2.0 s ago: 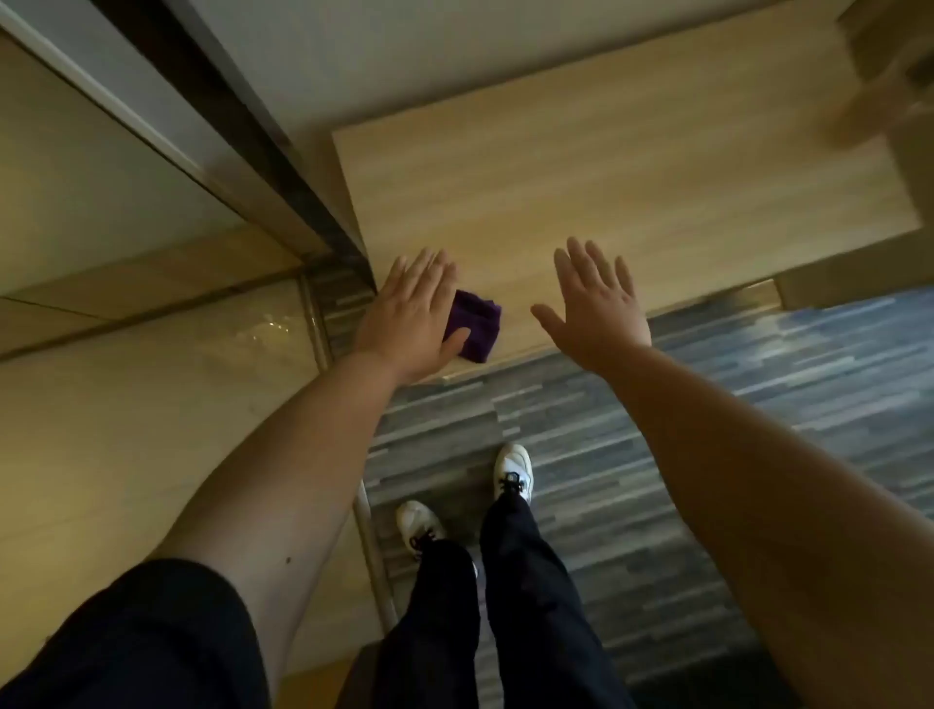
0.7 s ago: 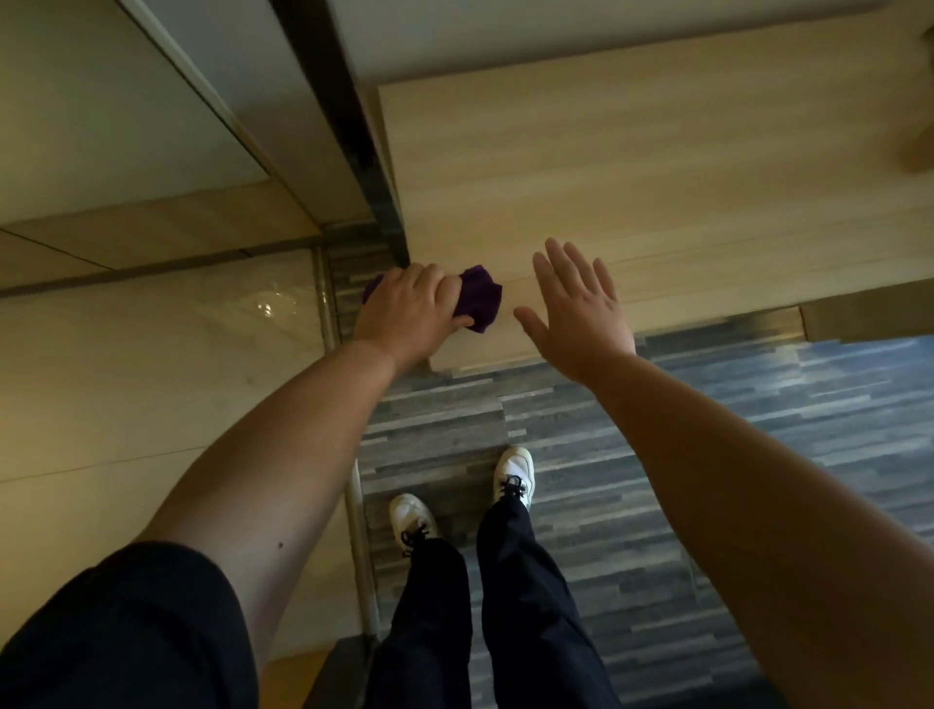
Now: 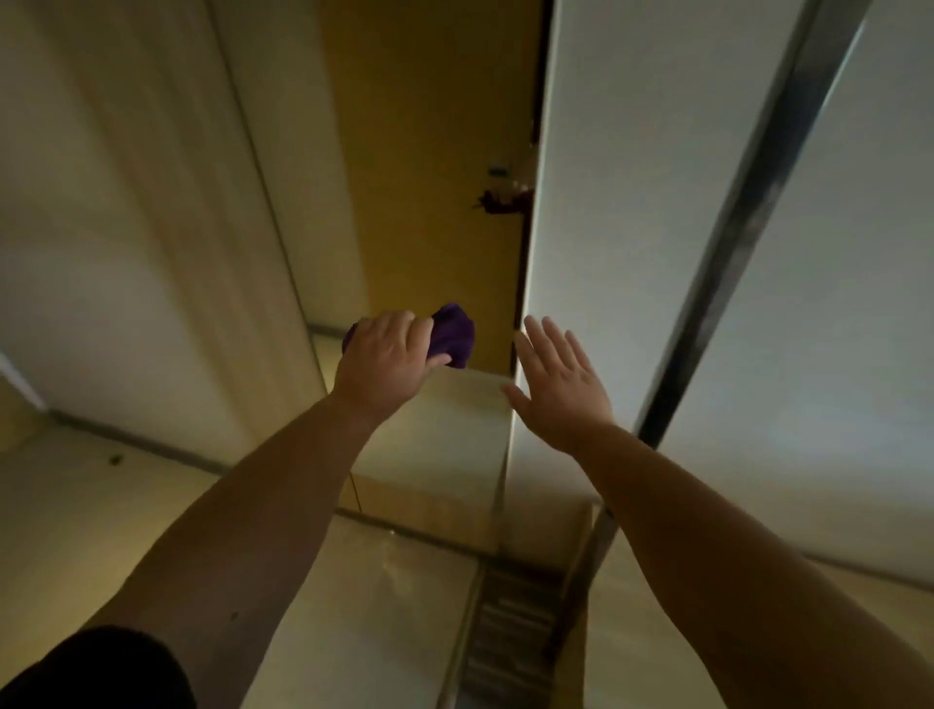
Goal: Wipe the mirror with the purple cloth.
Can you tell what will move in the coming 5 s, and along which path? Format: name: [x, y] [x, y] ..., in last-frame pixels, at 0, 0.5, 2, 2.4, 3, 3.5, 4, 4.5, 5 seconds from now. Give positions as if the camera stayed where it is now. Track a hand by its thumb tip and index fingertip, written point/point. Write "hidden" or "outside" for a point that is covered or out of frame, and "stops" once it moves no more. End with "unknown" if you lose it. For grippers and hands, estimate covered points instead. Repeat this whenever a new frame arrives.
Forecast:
purple cloth: [420, 336] [261, 33] outside outside outside outside outside outside outside
left hand: [444, 352]/[411, 334] [306, 72]/[259, 37] outside outside outside outside outside outside [346, 11]/outside
right hand: [503, 378]/[521, 323] [392, 82]/outside outside outside outside outside outside outside outside

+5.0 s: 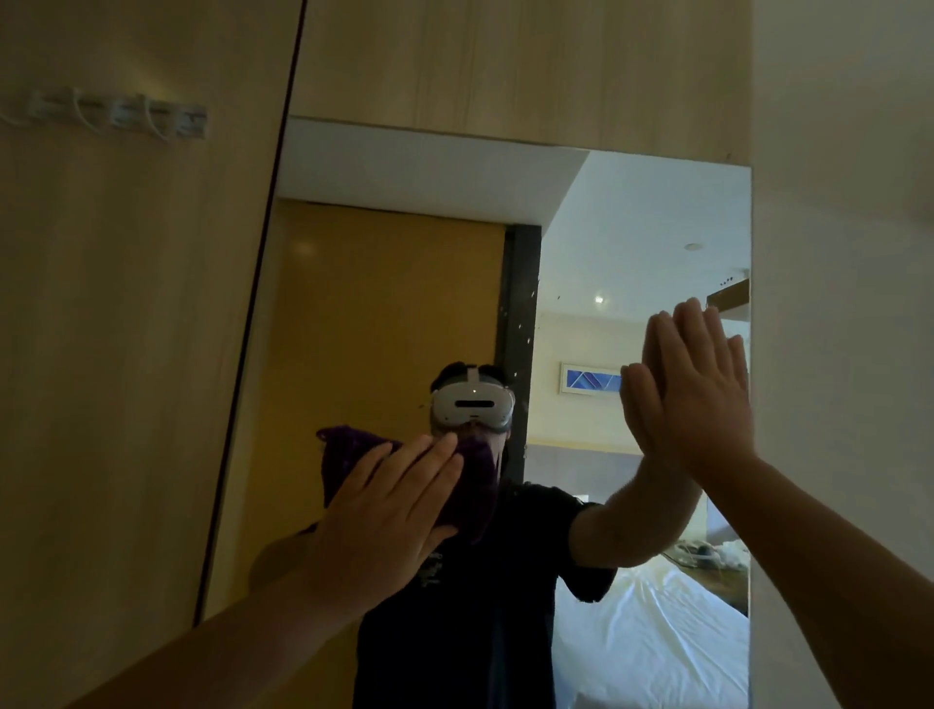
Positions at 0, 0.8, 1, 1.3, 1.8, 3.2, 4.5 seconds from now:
purple cloth: [409, 479] [526, 178] [512, 281] [492, 473] [497, 493] [559, 483] [682, 345]
left hand: [450, 515]/[448, 452] [574, 190]/[562, 140] [557, 306]/[548, 254] [538, 508]/[532, 443] [544, 517]/[532, 469] [609, 512]/[595, 454] [729, 376]/[719, 320]
right hand: [640, 361]/[665, 314] [641, 368]/[662, 320] [642, 367]/[661, 319] [644, 367]/[658, 323] [678, 381]/[697, 331] [741, 370]/[724, 332] [746, 374]/[756, 334]

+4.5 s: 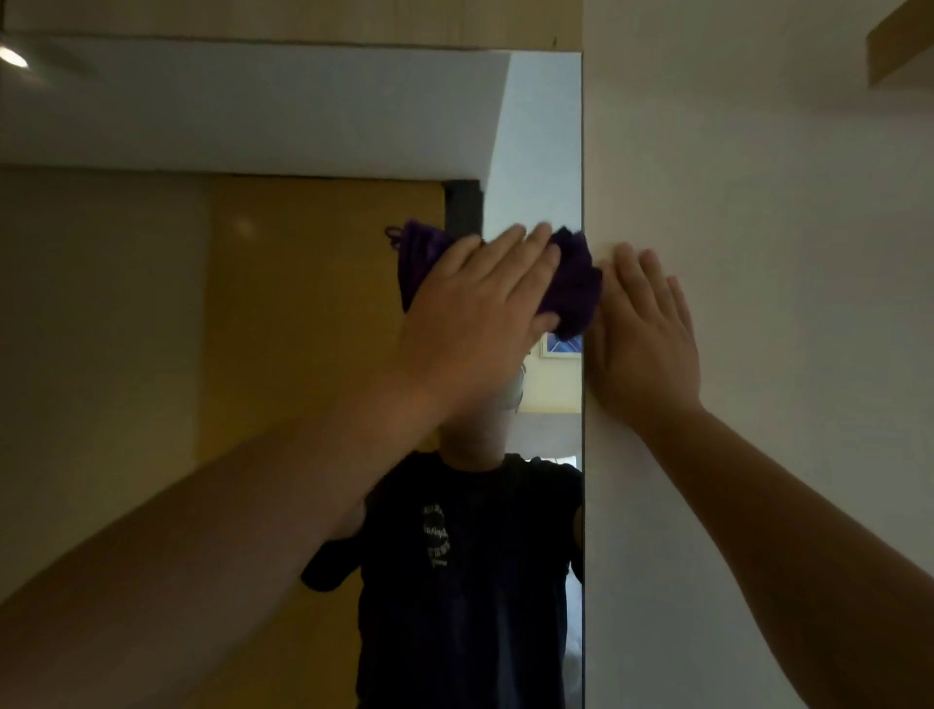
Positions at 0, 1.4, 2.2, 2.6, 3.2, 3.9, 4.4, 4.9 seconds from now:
purple cloth: [499, 278] outside outside outside [172, 418] outside [193, 553] [316, 558]
left hand: [551, 309]/[543, 244] outside outside outside [213, 441]/[216, 378] outside [235, 567]/[230, 517] [365, 597]/[370, 526]
right hand: [592, 308]/[607, 261] [213, 585]/[247, 519] [222, 582]/[246, 518] [220, 598]/[250, 526] [367, 613]/[390, 552] [352, 625]/[382, 550] [441, 630]/[481, 558] [462, 621]/[484, 560]

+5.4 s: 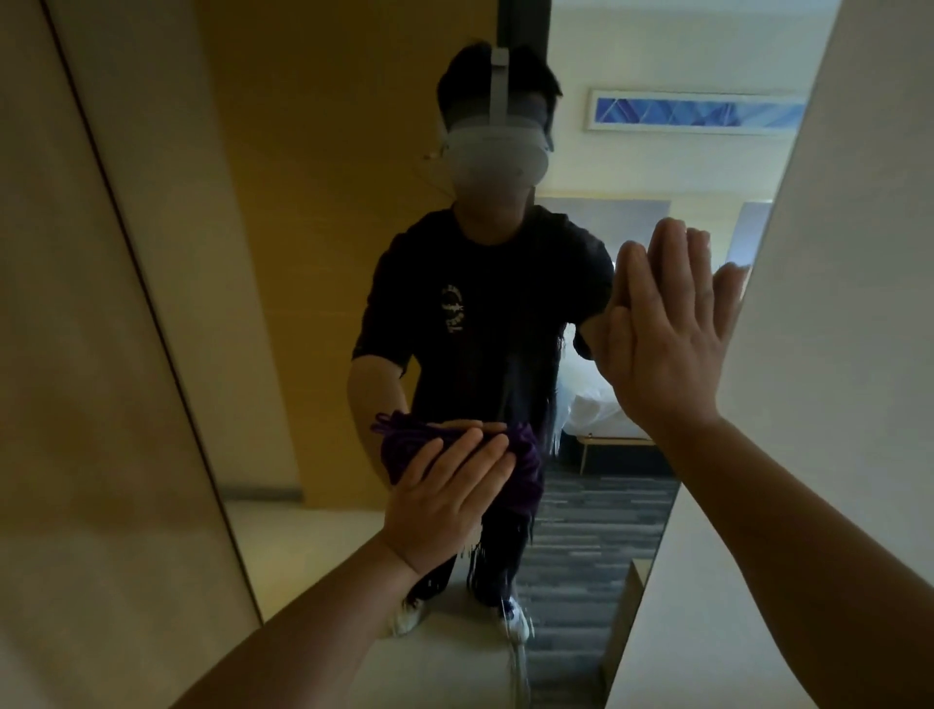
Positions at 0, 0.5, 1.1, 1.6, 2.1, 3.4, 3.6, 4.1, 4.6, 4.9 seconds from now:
purple cloth: [461, 465] [512, 253] [549, 352] [539, 451] [648, 64] [534, 489] [414, 513] [269, 516] [301, 619] [273, 605]
left hand: [489, 471]/[511, 443] [545, 277]/[556, 212] [579, 381]/[605, 333] [558, 464]/[587, 436] [687, 97]/[713, 1] [558, 495]/[575, 466] [433, 516]/[457, 487] [294, 528]/[304, 493] [325, 630]/[323, 590] [299, 615]/[293, 575]
right hand: [629, 296]/[641, 244] [687, 330]/[714, 271] [694, 325]/[719, 268] [702, 331]/[725, 269] [757, 345]/[796, 284] [730, 411]/[751, 357] [654, 470]/[665, 407] [495, 540]/[501, 484] [481, 642]/[491, 592] [500, 588]/[529, 548]

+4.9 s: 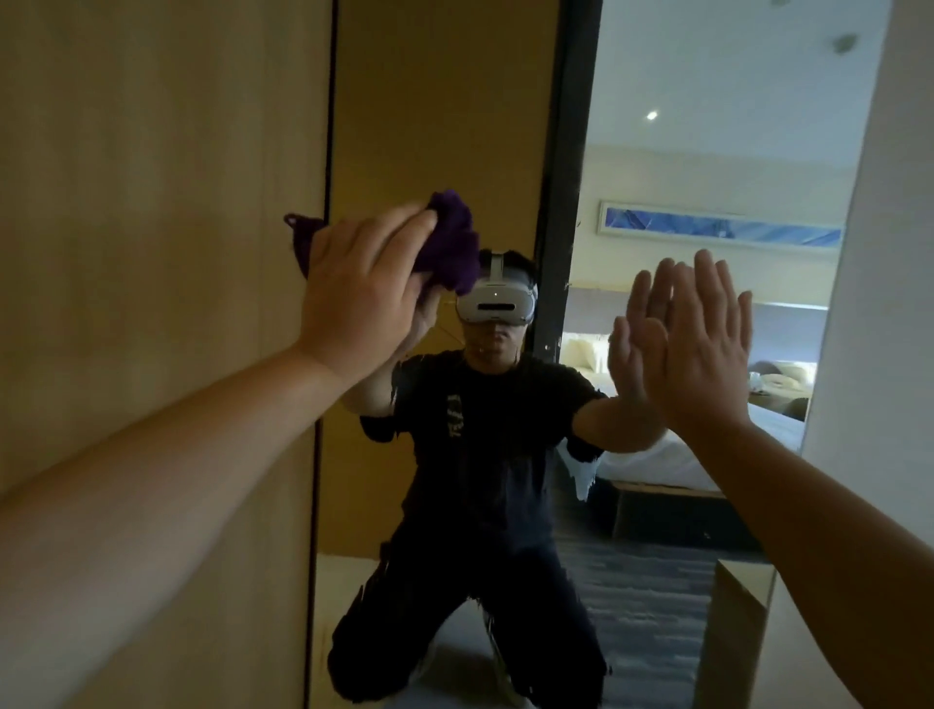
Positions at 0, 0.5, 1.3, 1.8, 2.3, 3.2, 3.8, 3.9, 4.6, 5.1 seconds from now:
purple cloth: [391, 249] [441, 143] [386, 491] [501, 151] [489, 360] [563, 220] [588, 395] [573, 455] [663, 211] [687, 315]
left hand: [423, 260]/[422, 215] [472, 152]/[481, 99] [417, 510]/[431, 474] [531, 161]/[538, 117] [528, 389]/[532, 340] [590, 235]/[597, 187] [621, 425]/[636, 373] [600, 493]/[620, 444] [692, 223]/[694, 179] [724, 344]/[736, 292]
right hand: [650, 314]/[684, 264] [682, 293]/[709, 254] [682, 293]/[710, 252] [684, 293]/[710, 251] [684, 295]/[708, 253] [721, 345]/[749, 297] [734, 344]/[748, 298] [737, 343]/[749, 299] [762, 372]/[775, 327] [758, 373]/[776, 327]

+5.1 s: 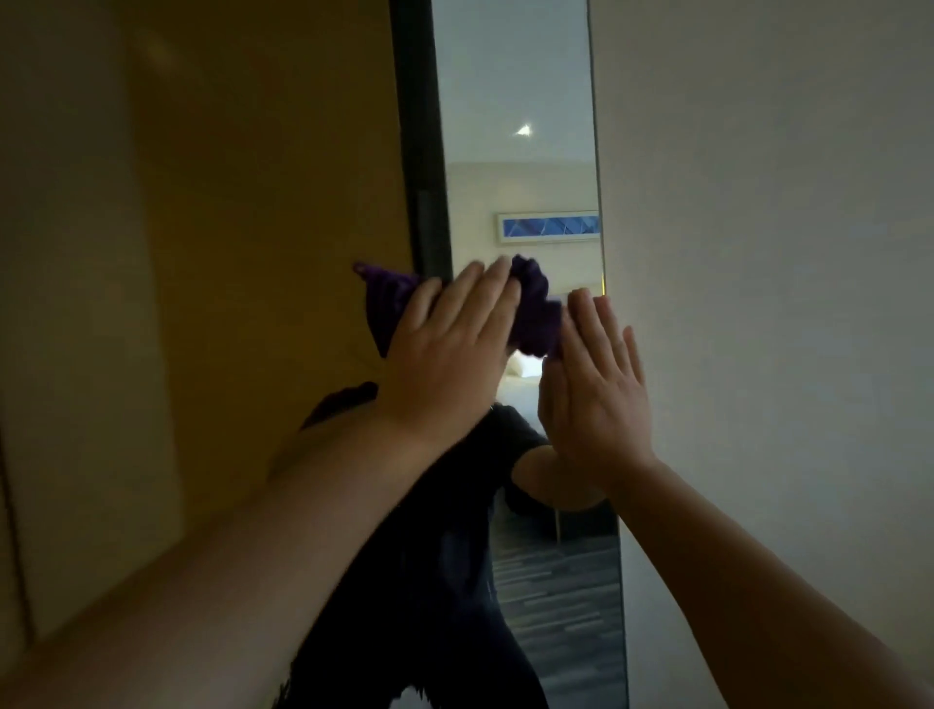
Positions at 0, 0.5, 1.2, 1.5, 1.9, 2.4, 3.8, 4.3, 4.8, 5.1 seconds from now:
purple cloth: [461, 310] [475, 539] [537, 192] [559, 489] [542, 567] [312, 679] outside outside [218, 567] [255, 670]
left hand: [506, 335]/[504, 277] [493, 572]/[522, 521] [587, 219]/[584, 163] [582, 521]/[608, 471] [572, 590]/[591, 557] [334, 677]/[356, 629] outside/[182, 678] outside [239, 576]/[262, 532] [297, 679]/[307, 638]
right hand: [552, 359]/[563, 307] [628, 340]/[652, 292] [630, 344]/[650, 295] [635, 352]/[652, 304] [635, 355]/[652, 304] [449, 632]/[471, 540] [299, 663]/[302, 599] [302, 667]/[299, 599] [411, 635]/[416, 568] [417, 632]/[413, 576]

